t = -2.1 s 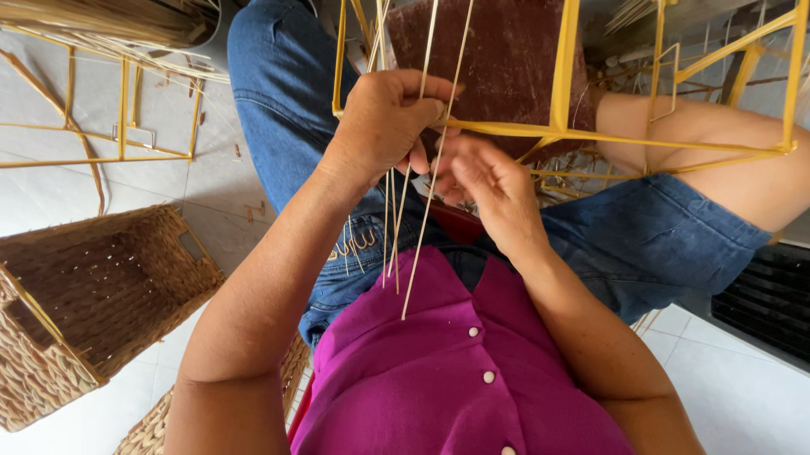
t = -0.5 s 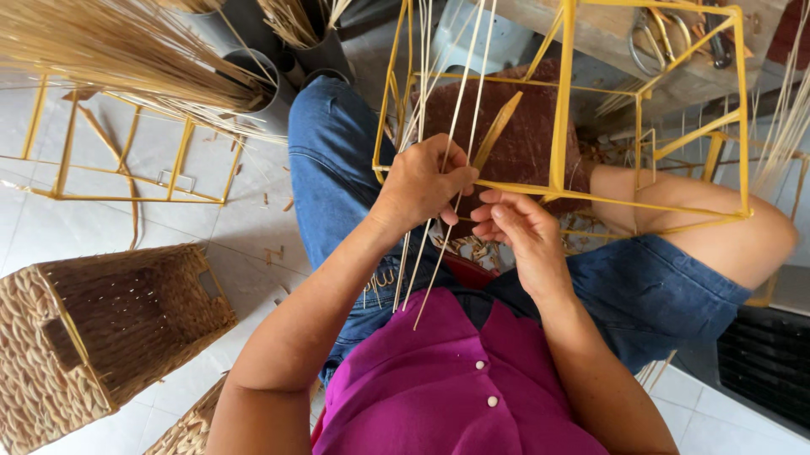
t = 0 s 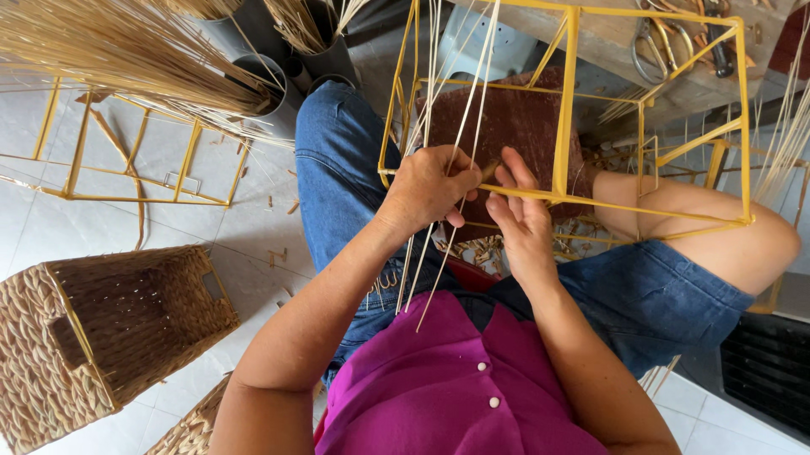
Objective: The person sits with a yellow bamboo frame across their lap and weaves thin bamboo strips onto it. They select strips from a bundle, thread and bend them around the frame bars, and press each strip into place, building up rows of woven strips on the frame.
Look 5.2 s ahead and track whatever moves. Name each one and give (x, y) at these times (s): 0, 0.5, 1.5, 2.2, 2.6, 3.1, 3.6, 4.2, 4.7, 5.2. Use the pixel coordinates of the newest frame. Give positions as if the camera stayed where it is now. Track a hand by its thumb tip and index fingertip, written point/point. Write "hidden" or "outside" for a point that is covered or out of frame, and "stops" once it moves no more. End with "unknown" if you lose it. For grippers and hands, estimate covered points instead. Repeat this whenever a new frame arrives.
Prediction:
yellow rectangular basket frame: (564, 111) (571, 118) (572, 112) (565, 113) (554, 114) (555, 118) (556, 117) (560, 130) (567, 136) (565, 145)
flat tan binding strip: (489, 169) (492, 204) (522, 150) (504, 158) (490, 158) (491, 157) (493, 158) (503, 156) (510, 147) (501, 157)
thin pale bamboo strip: (482, 101) (473, 126) (485, 110) (485, 67) (475, 52) (475, 55) (478, 51) (478, 100) (484, 128) (484, 136)
thin pale bamboo strip: hidden hidden hidden hidden hidden hidden hidden outside (602, 145) (512, 144)
left hand: (476, 174)/(471, 181) (477, 175)/(476, 184) (487, 177)/(486, 191) (476, 185)/(474, 194) (465, 183)/(464, 197) (468, 183)/(467, 193) (469, 183)/(468, 193) (479, 185)/(478, 190) (489, 178)/(484, 183) (485, 176)/(484, 179)
right hand: (492, 200)/(504, 160) (511, 214)/(497, 227) (595, 182)/(553, 171) (783, 259)/(782, 250) (756, 256)/(751, 261) (758, 258)/(752, 258) (763, 256)/(759, 261) outside (774, 87)/(755, 89) (560, 83)/(555, 84)

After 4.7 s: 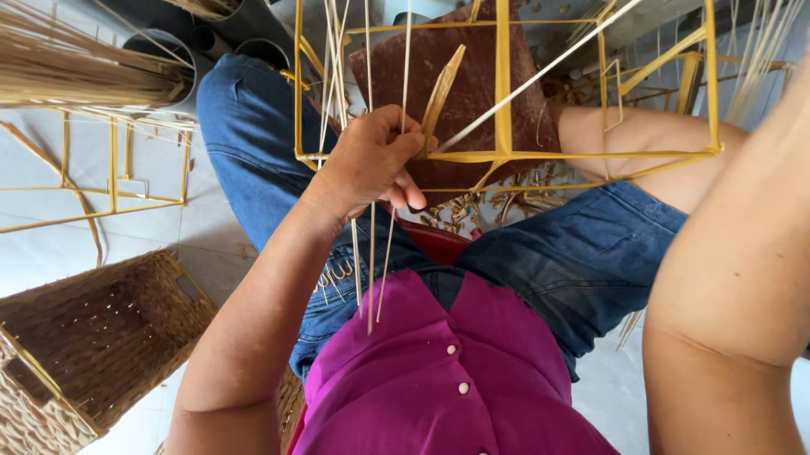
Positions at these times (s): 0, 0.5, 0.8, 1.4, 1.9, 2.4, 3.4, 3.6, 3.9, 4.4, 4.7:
yellow rectangular basket frame: (502, 70) (500, 82) (501, 86) (500, 89) (502, 82) (504, 79) (507, 75) (507, 75) (510, 72) (503, 71) (494, 53)
flat tan binding strip: (439, 95) (430, 108) (428, 102) (431, 129) (434, 159) (436, 163) (458, 169) (461, 161) (465, 151) (459, 141) (441, 139)
thin pale bamboo strip: (406, 76) (407, 85) (406, 92) (405, 93) (406, 85) (405, 82) (414, 79) (417, 70) (417, 70) (380, 51) (377, 22)
thin pale bamboo strip: (538, 76) (439, 90) (430, 110) (433, 109) (440, 93) (420, 87) (421, 88) (444, 84) (440, 80) (431, 63) (409, 19)
left hand: (421, 135)/(419, 142) (415, 135)/(417, 138) (414, 140)/(411, 128) (413, 142)/(427, 129) (422, 139)/(430, 152) (436, 166)/(428, 155) (429, 140)/(432, 142) (402, 141)/(409, 112) (429, 152)/(435, 111) (437, 156)/(441, 162) (427, 157)/(429, 163)
right hand: outside (481, 4)/(476, 6) (447, 184)/(439, 189) (427, 209)/(415, 213) (432, 158)/(421, 157) (462, 166)/(449, 186) (481, 175)/(473, 192) (492, 154)/(482, 173) (496, 144)/(479, 153) (561, 159)/(533, 152) (799, 195)/(790, 188)

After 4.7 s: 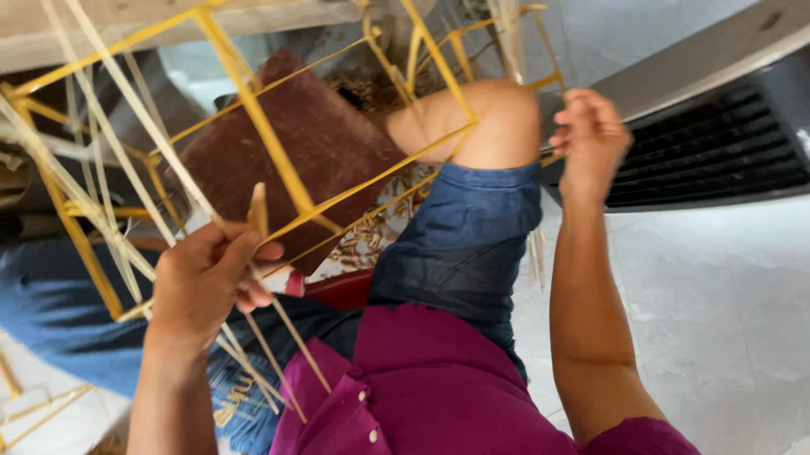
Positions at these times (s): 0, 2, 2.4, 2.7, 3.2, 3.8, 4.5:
yellow rectangular basket frame: (257, 120) (276, 137) (274, 138) (283, 150) (285, 153) (284, 136) (255, 116)
flat tan binding strip: (258, 211) (256, 193) (257, 200) (260, 198) (259, 200) (278, 220) (278, 224)
thin pale bamboo strip: (120, 152) (175, 186) (178, 184) (181, 183) (182, 186) (185, 178) (171, 162)
thin pale bamboo strip: (154, 133) (214, 161) (216, 165) (224, 174) (223, 180) (220, 165) (198, 152)
thin pale bamboo strip: hidden (265, 151) (244, 166) (255, 176) (255, 177) (251, 160) (184, 147)
left hand: (251, 234)/(262, 235) (262, 211)/(262, 216) (256, 213)/(255, 211) (257, 215)/(248, 209) (258, 217)/(246, 210) (263, 216)/(281, 208) (272, 228)/(262, 212)
right hand: (567, 104)/(561, 100) (240, 66)/(237, 80) (259, 152)/(256, 142) (304, 264)/(303, 273) (313, 285)/(321, 299) (275, 223)/(262, 211) (300, 214)/(302, 233)

